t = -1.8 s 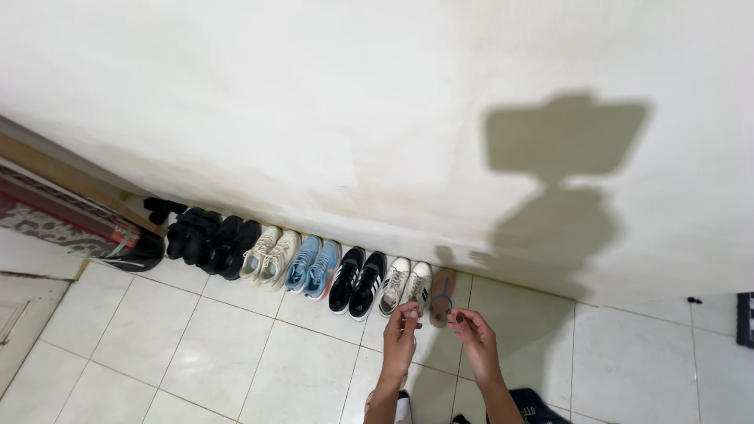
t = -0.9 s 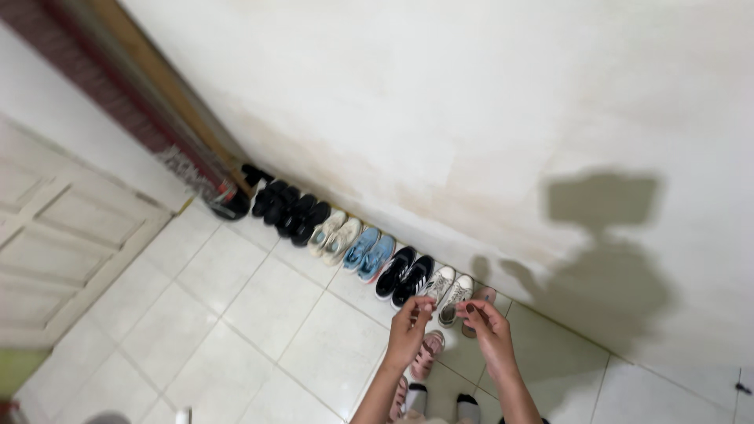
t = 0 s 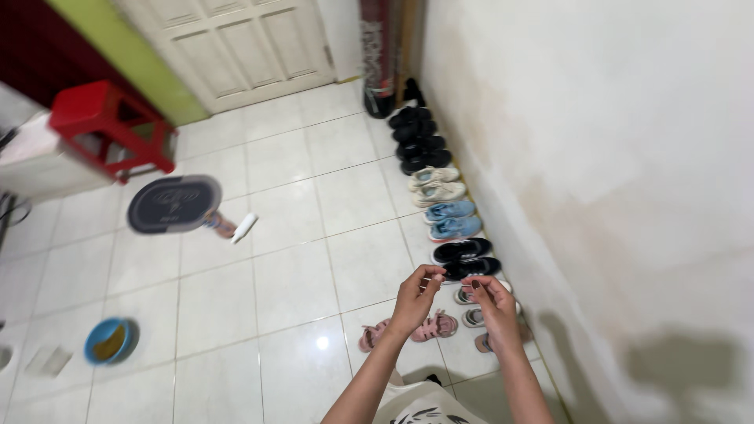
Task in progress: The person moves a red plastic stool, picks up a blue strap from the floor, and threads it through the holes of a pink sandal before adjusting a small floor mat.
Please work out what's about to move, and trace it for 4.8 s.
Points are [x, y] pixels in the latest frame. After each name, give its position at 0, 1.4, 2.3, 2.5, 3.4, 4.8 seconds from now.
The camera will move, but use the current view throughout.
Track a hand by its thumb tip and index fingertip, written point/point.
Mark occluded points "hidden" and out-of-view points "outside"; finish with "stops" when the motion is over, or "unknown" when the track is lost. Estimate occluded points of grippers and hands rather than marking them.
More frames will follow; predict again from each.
left hand: [440, 277]/[443, 273] [188, 331]/[198, 324] [148, 218]/[157, 215] [143, 204]/[151, 202] [86, 128]/[94, 128] [7, 77]/[13, 78]
right hand: [475, 281]/[467, 280] [249, 296]/[245, 300] [194, 184]/[193, 191] [185, 169]/[184, 176] [119, 103]/[121, 110] [27, 55]/[31, 62]

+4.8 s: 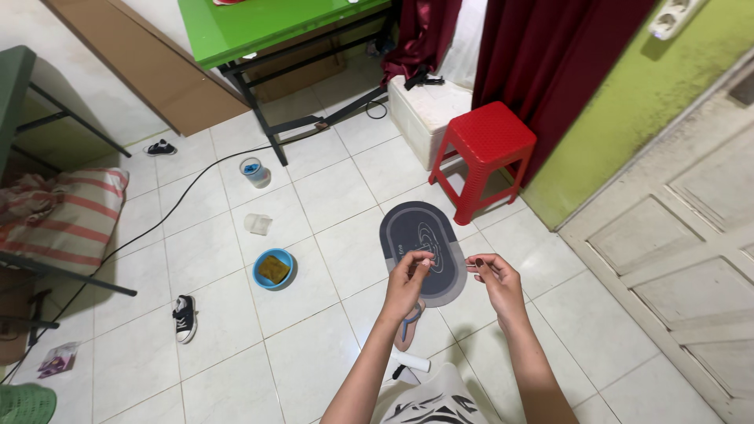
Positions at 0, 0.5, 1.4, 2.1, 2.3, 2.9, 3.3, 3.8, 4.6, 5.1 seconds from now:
pink sandal with blue strap: [408, 329] [408, 329] [408, 329] [408, 329] [408, 329] [408, 329] [408, 329] [408, 329] [385, 326] [388, 321]
left hand: [427, 260]/[432, 257] [423, 209]/[426, 207] [401, 192]/[398, 192] [347, 196]/[343, 198] [332, 205]/[328, 207] [326, 256]/[322, 259] [340, 298]/[339, 299] [367, 313]/[367, 315] [389, 326]/[391, 329] [385, 327]/[386, 335]
right hand: [479, 260]/[471, 260] [465, 194]/[458, 197] [407, 167]/[405, 174] [335, 173]/[335, 180] [320, 183]/[321, 190] [307, 240]/[310, 245] [321, 276]/[325, 281] [353, 292]/[356, 293] [375, 319]/[367, 323] [381, 322]/[372, 329]

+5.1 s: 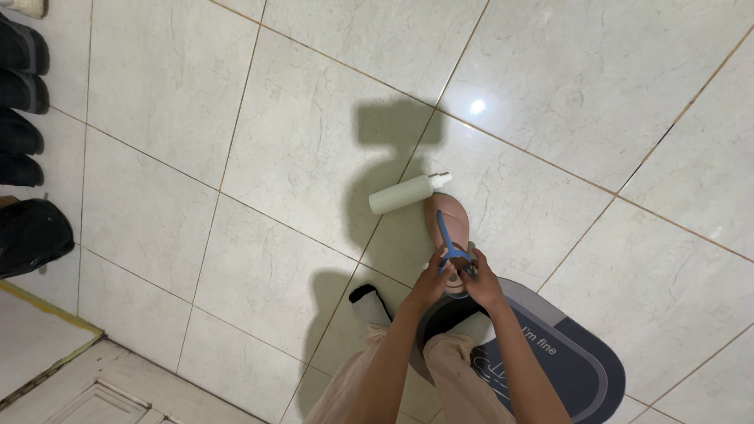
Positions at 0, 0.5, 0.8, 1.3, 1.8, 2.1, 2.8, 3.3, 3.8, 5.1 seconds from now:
pink sandal with blue strap: [450, 241] [463, 269] [482, 299] [562, 386] outside hidden hidden hidden hidden hidden
left hand: [450, 269]/[442, 248] [455, 293]/[454, 285] [471, 317]/[473, 308] [561, 397]/[543, 409] outside unknown
right hand: [461, 271]/[475, 248] [474, 301]/[472, 294] [498, 327]/[493, 318] [572, 395]/[564, 407] outside outside unknown

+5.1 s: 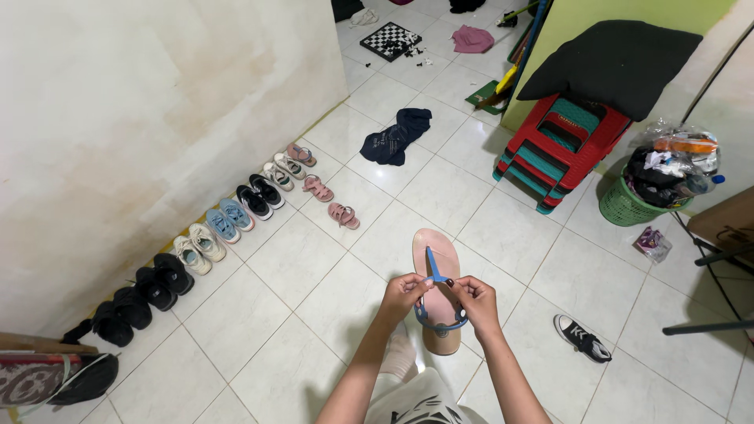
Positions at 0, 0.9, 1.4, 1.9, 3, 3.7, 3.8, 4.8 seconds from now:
pink sandal with blue strap: [438, 289] [384, 102] [358, 50] outside outside outside outside [276, 45]
left hand: [429, 283]/[432, 287] [397, 179]/[401, 186] [374, 144]/[377, 150] [367, 96]/[371, 101] [317, 57]/[322, 60] [309, 79]/[311, 79] [308, 78]/[310, 79] [309, 111]/[309, 114]
right hand: [452, 283]/[450, 288] [417, 182]/[415, 188] [393, 144]/[390, 148] [383, 96]/[383, 101] [335, 54]/[332, 58] [322, 70]/[319, 74] [321, 72]/[318, 77] [318, 106]/[318, 112]

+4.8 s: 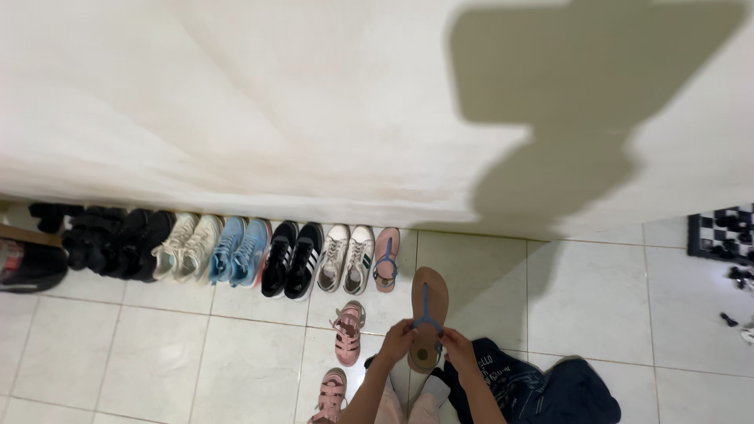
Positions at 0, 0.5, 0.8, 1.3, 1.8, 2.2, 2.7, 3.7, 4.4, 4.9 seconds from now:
pink sandal with blue strap: [428, 318] [423, 299] [419, 291] [415, 280] [416, 279] [419, 276] [402, 256] stops
left hand: [418, 328]/[418, 319] [415, 308]/[415, 301] [413, 298]/[413, 295] [409, 288]/[411, 284] [410, 287]/[411, 284] [411, 289]/[413, 284] [415, 290]/[416, 285] [405, 290]/[408, 277] [382, 355]/[386, 335] outside/[257, 406]
right hand: [441, 333]/[435, 330] [432, 310]/[432, 307] [428, 300]/[427, 297] [423, 294]/[423, 287] [422, 293]/[424, 284] [426, 295]/[433, 284] [431, 290]/[439, 280] [458, 288]/[451, 280] [468, 335]/[449, 315] [344, 373]/[333, 357]

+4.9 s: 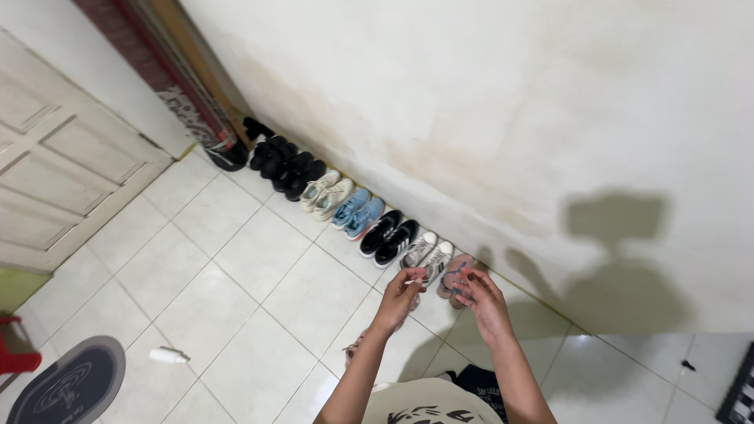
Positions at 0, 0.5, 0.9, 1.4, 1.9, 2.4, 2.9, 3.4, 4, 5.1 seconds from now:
left hand: [420, 280]/[425, 271] [322, 296]/[329, 285] [251, 319]/[258, 306] [190, 358]/[193, 345] [177, 392]/[177, 382] outside outside outside outside outside
right hand: [472, 277]/[464, 272] [379, 279]/[373, 273] [304, 287]/[299, 282] [233, 301]/[231, 301] [199, 319]/[195, 325] [139, 384]/[137, 390] outside outside outside outside

